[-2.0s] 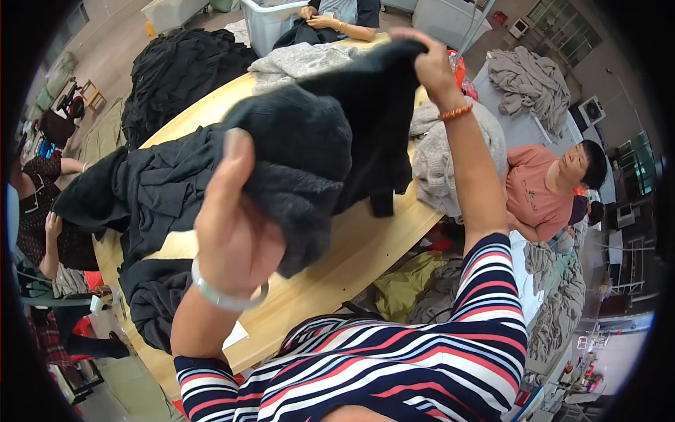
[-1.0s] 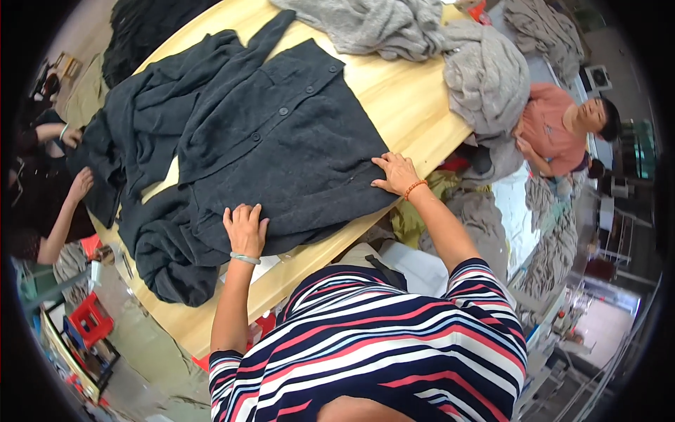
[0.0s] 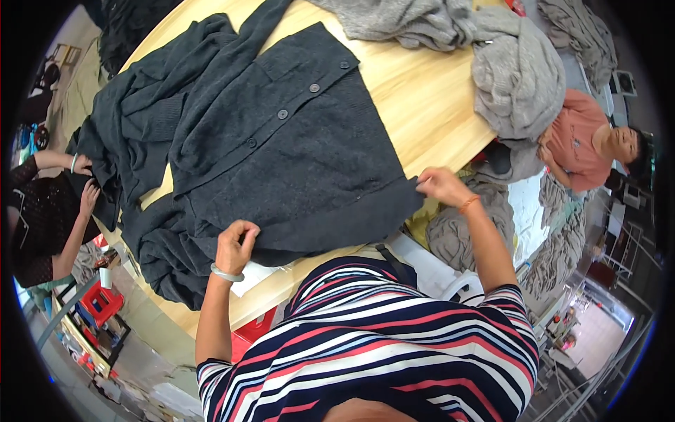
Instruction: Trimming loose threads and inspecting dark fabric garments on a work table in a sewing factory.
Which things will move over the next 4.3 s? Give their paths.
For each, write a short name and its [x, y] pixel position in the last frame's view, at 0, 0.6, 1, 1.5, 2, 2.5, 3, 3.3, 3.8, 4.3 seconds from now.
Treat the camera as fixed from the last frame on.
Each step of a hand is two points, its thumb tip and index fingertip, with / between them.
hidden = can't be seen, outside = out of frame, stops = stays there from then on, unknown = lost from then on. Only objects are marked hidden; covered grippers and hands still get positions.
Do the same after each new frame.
dark buttoned cardigan: [285, 153] [274, 146] [289, 132] [277, 127] [282, 123] [287, 121] [287, 124] [285, 132] [274, 139] [290, 121]
left hand: [252, 228]/[251, 228] [239, 158]/[237, 160] [259, 178]/[249, 171] [256, 144]/[252, 141] [259, 155]/[259, 153] [256, 155]/[256, 152] [257, 163]/[257, 153] [255, 159]/[257, 156] [251, 163]/[253, 161] [279, 129]/[280, 119]
right hand: [423, 186]/[424, 181] [289, 120]/[285, 114] [266, 153]/[267, 151] [270, 148]/[269, 145] [265, 151]/[263, 145] [267, 153]/[264, 151] [267, 158]/[267, 154] [275, 162]/[270, 161] [273, 157]/[272, 155] [296, 135]/[291, 135]

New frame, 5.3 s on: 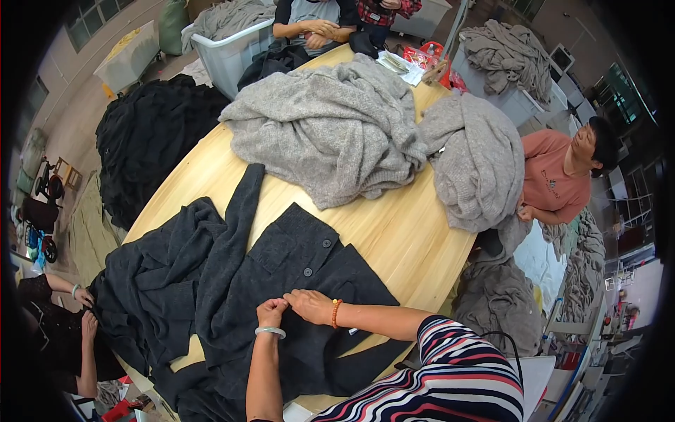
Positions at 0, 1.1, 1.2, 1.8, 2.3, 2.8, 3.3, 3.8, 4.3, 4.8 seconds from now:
dark buttoned cardigan: [290, 295] [293, 294] [292, 294] [295, 298] [295, 298] [293, 305] [313, 297] [309, 298] [314, 300] [315, 300]
left hand: [285, 301]/[286, 301] [287, 303]/[289, 302] [287, 304]/[288, 303] [288, 312]/[290, 307] [287, 313]/[290, 308] [281, 311]/[282, 307] [311, 284]/[309, 276] [309, 283]/[305, 281] [309, 284]/[308, 285] [309, 293]/[312, 289]
right hand: [293, 306]/[290, 299] [297, 307]/[296, 304] [296, 307]/[296, 304] [300, 310]/[299, 306] [305, 310]/[297, 309] [325, 294]/[328, 289] [324, 293]/[324, 290] [318, 291]/[316, 290] [317, 292]/[318, 288] [320, 294]/[321, 291]

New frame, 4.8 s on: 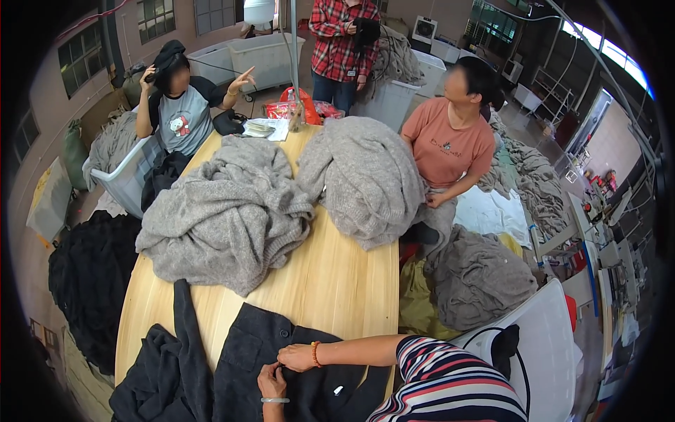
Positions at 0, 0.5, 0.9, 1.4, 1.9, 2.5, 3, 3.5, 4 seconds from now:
dark buttoned cardigan: [287, 371] [285, 374] [289, 371] [286, 387] [288, 386] [295, 376] [297, 377] [300, 379] [298, 393]
left hand: [278, 369]/[278, 364] [277, 369]/[277, 367] [280, 371]/[273, 372] [290, 342]/[285, 335] [293, 336]/[293, 337] [301, 350]/[295, 339] [290, 350]/[291, 347] [292, 357]/[295, 356] [280, 403]/[249, 383]
right hand: [288, 365]/[288, 362] [288, 367]/[287, 365] [306, 351]/[304, 347] [312, 340]/[312, 339] [303, 341]/[299, 338] [304, 344]/[302, 339] [305, 348]/[301, 346] [309, 355]/[305, 355] [315, 327]/[326, 326]

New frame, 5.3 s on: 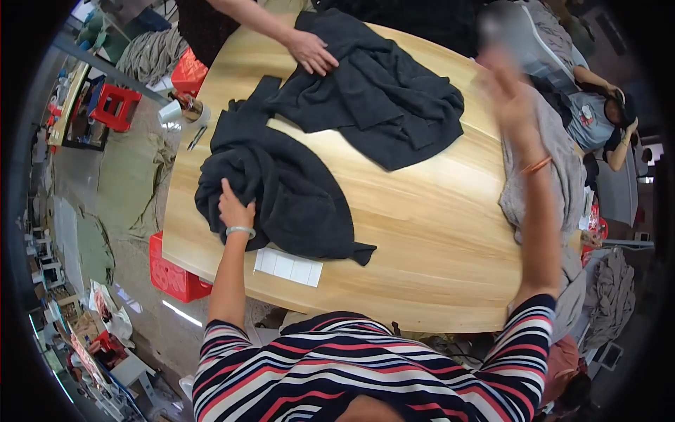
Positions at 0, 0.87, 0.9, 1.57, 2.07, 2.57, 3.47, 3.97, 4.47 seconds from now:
dark knit cardigan: [274, 185] [396, 210] [403, 211] [449, 152] hidden hidden hidden hidden hidden
left hand: [252, 201]/[223, 179] [315, 213]/[321, 188] [316, 208]/[323, 178] [283, 5]/outside [333, 192]/[355, 177] [402, 317]/[419, 320] [355, 374]/[375, 367] [353, 359]/[376, 355] [312, 363]/[320, 358]
right hand: [485, 80]/[488, 52] [488, 275]/[495, 258] [489, 275]/[496, 259] [549, 189]/[568, 167] [390, 389]/[398, 386] [303, 398]/[297, 395] [260, 367]/[248, 356] [261, 350]/[246, 343] [279, 358]/[276, 349]

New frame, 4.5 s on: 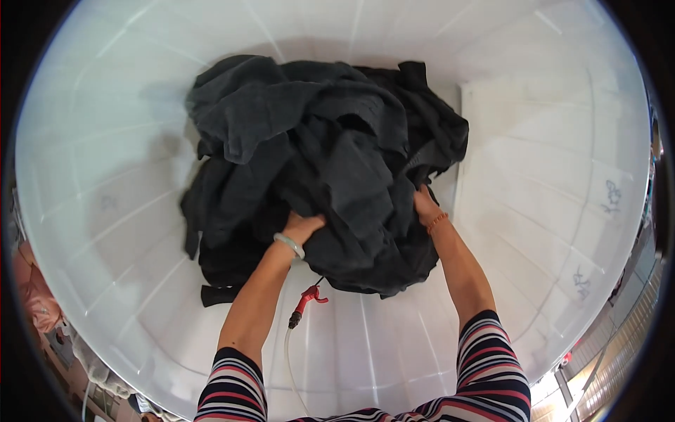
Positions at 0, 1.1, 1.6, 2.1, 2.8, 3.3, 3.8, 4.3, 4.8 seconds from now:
large bundle of dark garments: [322, 169] hidden hidden [229, 410] outside [184, 393] [168, 355] [178, 350] [170, 353]
small bundle of dark garments: hidden hidden hidden hidden [296, 142] [296, 142] [300, 142] [296, 157] [335, 145]

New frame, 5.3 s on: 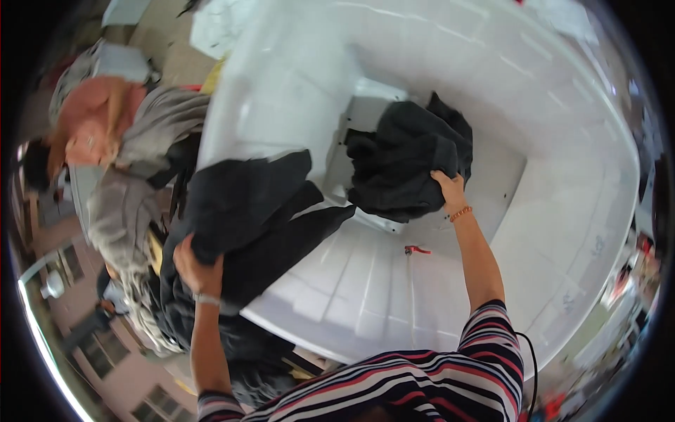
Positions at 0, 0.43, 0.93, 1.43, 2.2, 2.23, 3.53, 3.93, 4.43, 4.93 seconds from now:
large bundle of dark garments: [227, 258] [188, 352] [223, 376] [225, 342] [217, 362] [214, 363] [249, 325] [237, 312] [237, 317] [244, 320]
small bundle of dark garments: [409, 158] [433, 143] outside [230, 369] hidden hidden hidden hidden hidden hidden
single black garment: [320, 279] [320, 279] [320, 279] [320, 279] [320, 279] [320, 279] [320, 279] [316, 250] [302, 257] [242, 337]
left hand: [214, 255]/[190, 234] [142, 339]/[123, 339] [203, 411]/[194, 418] [235, 415]/[238, 409] [237, 383]/[224, 386] [236, 387]/[223, 390] [234, 372]/[232, 371] [220, 358]/[217, 359] [217, 350]/[214, 350] [226, 374]/[225, 372]
right hand: [431, 171]/[432, 166] [474, 246]/[465, 170] unknown

